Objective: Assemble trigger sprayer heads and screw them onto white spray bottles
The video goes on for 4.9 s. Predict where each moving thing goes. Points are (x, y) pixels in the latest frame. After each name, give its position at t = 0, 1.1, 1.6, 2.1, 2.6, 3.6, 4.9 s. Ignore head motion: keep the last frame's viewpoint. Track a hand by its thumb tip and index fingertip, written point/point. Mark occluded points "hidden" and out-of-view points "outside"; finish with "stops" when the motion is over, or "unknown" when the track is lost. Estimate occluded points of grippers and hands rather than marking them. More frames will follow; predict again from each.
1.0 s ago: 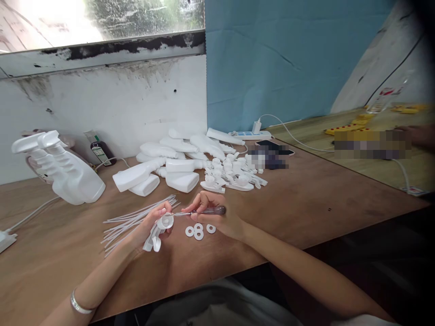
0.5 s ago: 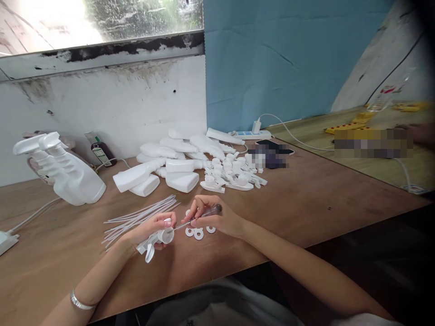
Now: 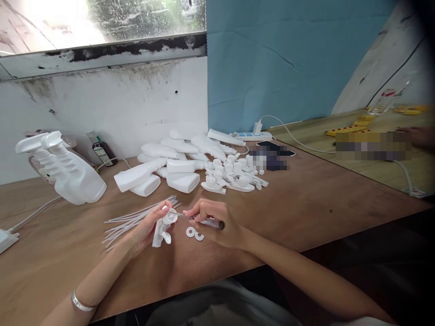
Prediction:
clear-handled screwdriver: (203, 220) (205, 212) (205, 208) (204, 212) (205, 211) (204, 210) (208, 235)
white trigger sprayer head: (163, 227) (161, 228) (158, 228) (157, 229) (156, 231) (163, 236) (204, 183)
left hand: (171, 207)/(169, 212) (169, 211)/(166, 212) (167, 210)/(162, 214) (168, 212)/(166, 216) (167, 215)/(167, 219) (177, 217)/(176, 222) (217, 184)/(210, 182)
right hand: (194, 223)/(203, 228) (192, 215)/(206, 216) (195, 212)/(209, 210) (193, 216)/(206, 216) (195, 215)/(207, 214) (194, 216)/(205, 212) (200, 218)/(198, 211)

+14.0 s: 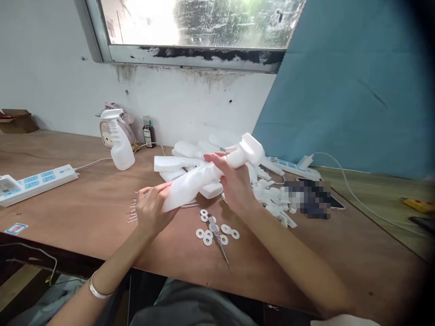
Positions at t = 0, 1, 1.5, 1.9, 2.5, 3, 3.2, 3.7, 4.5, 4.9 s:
white plastic bottle: (190, 186) (208, 205) (206, 211) (192, 208) (168, 206) (171, 192) (164, 193) (127, 169) (142, 170) (148, 181)
white trigger sprayer head: (249, 149) (279, 159) (281, 159) (254, 162) (237, 161) (237, 166) (244, 161) (331, 139) (214, 154) (191, 177)
thin white dip tube: hidden hidden hidden hidden hidden hidden (220, 172) (233, 134) hidden hidden
left hand: (178, 199)/(173, 191) (188, 228)/(184, 222) (188, 231)/(187, 226) (178, 229)/(180, 230) (145, 197)/(159, 199) (148, 203)/(138, 188) (129, 193)/(134, 187) (107, 174)/(114, 170) (136, 168)/(135, 167) (143, 167)/(126, 159)
right hand: (214, 154)/(214, 154) (257, 149)/(260, 168) (256, 152)/(262, 171) (238, 155)/(242, 164) (219, 164)/(218, 167) (222, 159)/(226, 163) (228, 156)/(230, 159) (285, 136)/(307, 135) (239, 171)/(230, 168) (216, 181)/(218, 186)

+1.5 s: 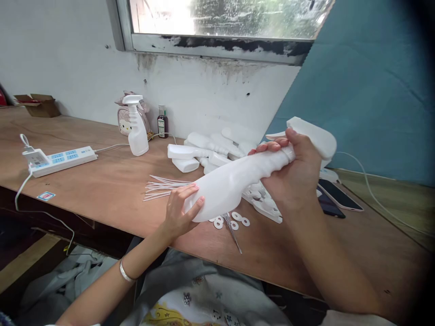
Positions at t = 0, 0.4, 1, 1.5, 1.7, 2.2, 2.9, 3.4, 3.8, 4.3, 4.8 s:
white plastic bottle: (228, 186) (213, 184) (191, 177) (195, 164) (185, 167) (151, 144) (160, 152) (168, 159) stops
white trigger sprayer head: (310, 139) (276, 147) (256, 144) (254, 152) (262, 147) (364, 122) (228, 134) (203, 156) (201, 160) (191, 167) (191, 174)
thin white dip tube: hidden hidden hidden hidden (240, 155) (259, 115) hidden hidden hidden hidden hidden
left hand: (204, 209)/(206, 200) (196, 204)/(201, 202) (165, 175)/(178, 178) (169, 178)/(160, 164) (151, 169)/(155, 164) (130, 152)/(135, 149) (153, 152)/(151, 153) (161, 150)/(145, 141) (224, 165)/(220, 158) (211, 170)/(210, 173) (209, 176)/(208, 181)
right hand: (285, 130)/(291, 147) (262, 138)/(264, 147) (243, 143)/(241, 148) (243, 143)/(246, 147) (250, 139)/(251, 143) (317, 116)/(341, 114) (266, 147)/(257, 144) (238, 161)/(239, 166) (225, 162)/(224, 162) (211, 170)/(211, 172) (213, 175)/(210, 181)

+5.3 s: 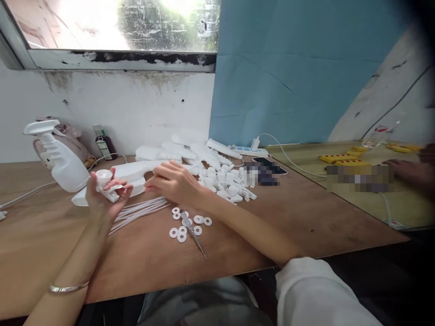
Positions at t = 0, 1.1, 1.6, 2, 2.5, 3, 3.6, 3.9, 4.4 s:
clear-handled screwdriver: (192, 233) (192, 233) (191, 204) (194, 207) (186, 223) (189, 207) (191, 203) stops
white trigger sprayer head: (105, 183) (142, 188) (149, 196) (157, 204) (160, 205) (160, 203) (156, 204) stops
left hand: (95, 170)/(112, 169) (143, 181)/(146, 183) (154, 186)/(161, 190) (162, 194)/(169, 198) (164, 194)/(169, 201) (163, 194)/(167, 199) (163, 194)/(163, 201) stops
right hand: (146, 189)/(149, 188) (176, 213)/(186, 208) (190, 189)/(194, 192) (194, 213)/(201, 209) (183, 226)/(182, 231) (187, 213)/(187, 214) (189, 207)/(191, 207) stops

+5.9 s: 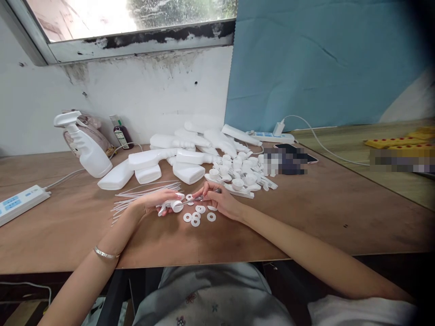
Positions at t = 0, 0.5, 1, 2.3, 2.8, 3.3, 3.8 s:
clear-handled screwdriver: (202, 197) (205, 193) (200, 196) (190, 211) stops
white trigger sprayer head: (171, 206) (170, 191) hidden (196, 183) (208, 181) stops
white spray bottle with trigger head: (90, 149) (90, 149) (90, 149) (90, 149) (90, 149) (87, 149) (64, 139)
left hand: (185, 197)/(181, 204) (178, 182)/(178, 189) unknown
right hand: (202, 196)/(207, 197) (206, 184)/(209, 185) (197, 196)/(207, 193) (204, 186)/(205, 188) (211, 183)/(213, 186) (211, 186)/(204, 186) (214, 186)/(206, 186)

